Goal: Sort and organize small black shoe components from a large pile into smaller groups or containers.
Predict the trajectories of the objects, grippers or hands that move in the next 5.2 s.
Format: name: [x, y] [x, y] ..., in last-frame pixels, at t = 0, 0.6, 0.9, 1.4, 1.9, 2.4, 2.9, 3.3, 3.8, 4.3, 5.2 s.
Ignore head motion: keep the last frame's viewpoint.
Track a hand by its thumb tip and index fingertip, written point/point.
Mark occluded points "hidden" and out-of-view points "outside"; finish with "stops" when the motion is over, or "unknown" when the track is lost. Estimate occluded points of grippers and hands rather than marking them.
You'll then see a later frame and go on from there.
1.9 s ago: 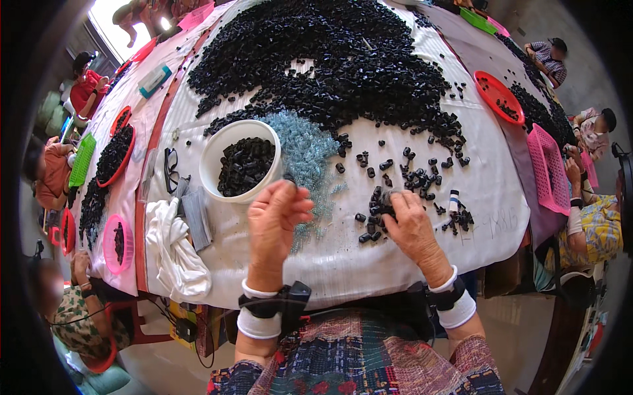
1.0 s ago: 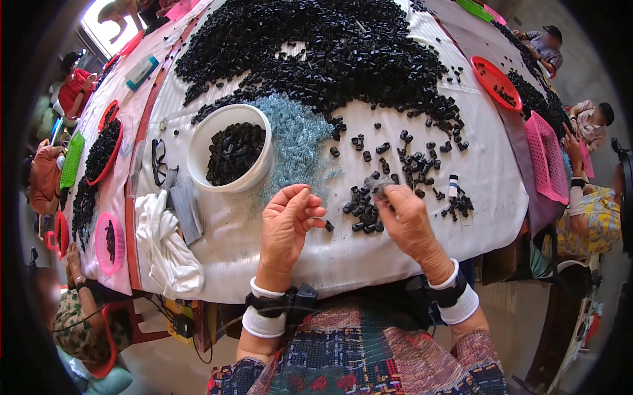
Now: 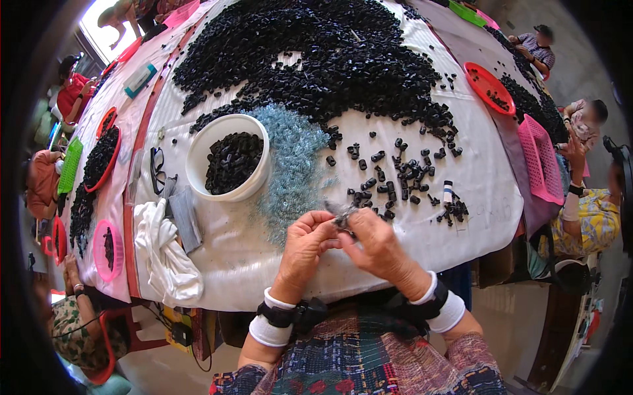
small black plastic cap: [337, 224] [349, 229] [345, 228] [347, 225] [351, 224] stops
left hand: [329, 220]/[331, 217] [348, 236]/[350, 226] [345, 234]/[346, 224] [344, 232]/[345, 222] [350, 231]/[349, 224] stops
right hand: [347, 237]/[344, 220] [349, 180]/[342, 170] [366, 191]/[361, 182] [348, 191]/[346, 179] [362, 211]/[365, 196] [360, 219]/[364, 207] [367, 227]/[367, 219] [365, 228]/[365, 222] [370, 230]/[369, 220] [368, 234]/[361, 222] [401, 189]/[405, 187]

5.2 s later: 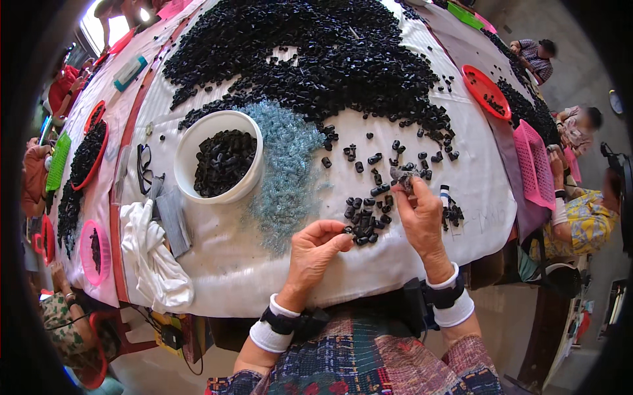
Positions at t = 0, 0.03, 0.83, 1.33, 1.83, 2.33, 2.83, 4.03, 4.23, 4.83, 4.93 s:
right hand: [398, 192]/[402, 190] [398, 193]/[402, 191] [379, 204]/[380, 195] [394, 204]/[394, 194] [378, 210]/[381, 198] [356, 236]/[354, 222] [357, 236]/[356, 223] [362, 231]/[364, 221] [364, 234]/[365, 226] [363, 238]/[361, 230] [360, 238]/[361, 226]

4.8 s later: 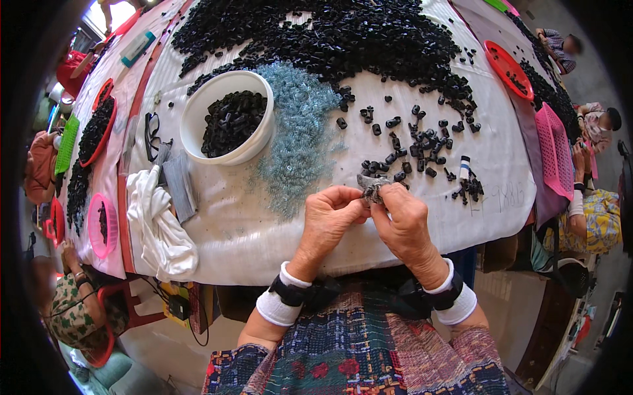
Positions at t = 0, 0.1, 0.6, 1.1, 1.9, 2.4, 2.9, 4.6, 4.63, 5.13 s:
small black plastic cap: [365, 197] [364, 194] [362, 197] [368, 197] [338, 169] hidden hidden hidden hidden hidden
left hand: [363, 200]/[362, 195] [360, 197]/[362, 195] [358, 198]/[362, 198] [363, 202]/[365, 202] [330, 175]/[336, 171] [206, 120]/[212, 116] [253, 136]/[255, 126] [367, 201]/[373, 198] [369, 206]/[376, 203] [348, 184]/[371, 173]
right hand: [378, 204]/[377, 195] [376, 205]/[377, 191] [360, 215]/[370, 197] [366, 214]/[378, 200] [392, 269]/[394, 233] unknown

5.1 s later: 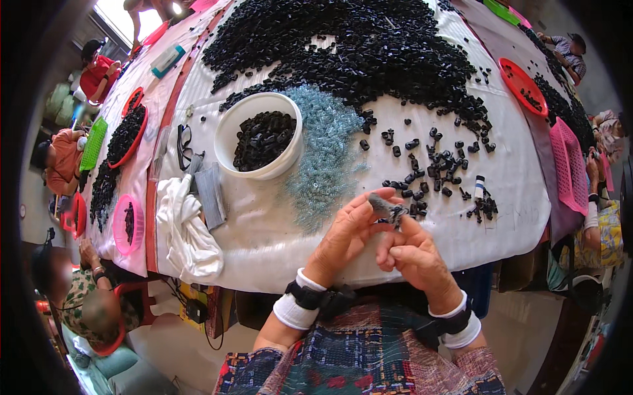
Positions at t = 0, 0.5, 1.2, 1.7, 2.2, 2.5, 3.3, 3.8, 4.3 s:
small black plastic cap: [364, 145] [364, 145] [364, 145] [364, 145] [379, 154] [375, 202] [372, 208] [373, 211] [377, 213]
left hand: [367, 202]/[390, 192] [378, 198]/[388, 214] [343, 201]/[353, 212] [345, 207]/[357, 222] [363, 211]/[373, 215] [358, 202]/[367, 197] [363, 211]/[370, 202] [368, 216]/[371, 209] [375, 218]/[377, 210]
right hand: [395, 250]/[379, 213] [371, 257]/[360, 209] [419, 207]/[422, 168] [384, 158]/[378, 138] [385, 171]/[383, 152] [388, 211]/[378, 189] [391, 217]/[395, 191] [393, 181]/[393, 170] [383, 182]/[377, 170]

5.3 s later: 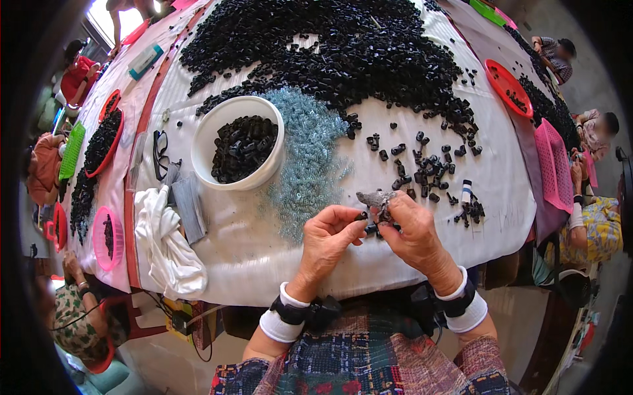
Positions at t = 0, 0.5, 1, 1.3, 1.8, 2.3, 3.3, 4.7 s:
small black plastic cap: [362, 216] [368, 219] [376, 217] [373, 220] [377, 218] [374, 219] [376, 218] [380, 224]
left hand: [362, 223]/[360, 215] [369, 225]/[366, 217] [373, 226]/[373, 216] [372, 225]/[374, 214] [374, 225]/[374, 216] [373, 225]/[373, 217] [374, 226]/[374, 217] [376, 229]/[377, 222]
right hand: [384, 222]/[385, 211] [385, 225]/[380, 215] [388, 218]/[388, 202] [394, 223]/[391, 203] [413, 158]/[417, 158] [394, 175]/[396, 170] [387, 217]/[390, 207] [392, 228]/[392, 222]

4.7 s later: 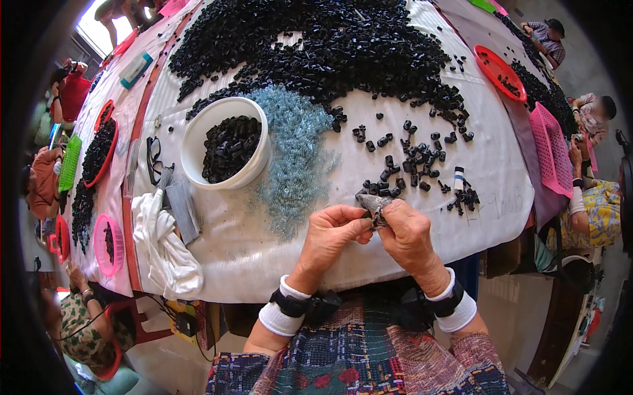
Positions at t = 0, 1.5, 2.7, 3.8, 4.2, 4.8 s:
left hand: [365, 221]/[366, 213] [362, 218]/[367, 216] [355, 206]/[361, 205] [351, 204]/[358, 207] [360, 223]/[361, 213] [366, 233]/[368, 220]
right hand: [381, 219]/[380, 213] [365, 228]/[376, 217] [369, 226]/[379, 195] [382, 209]/[382, 194] [375, 191]/[373, 181] [355, 182]/[345, 170]

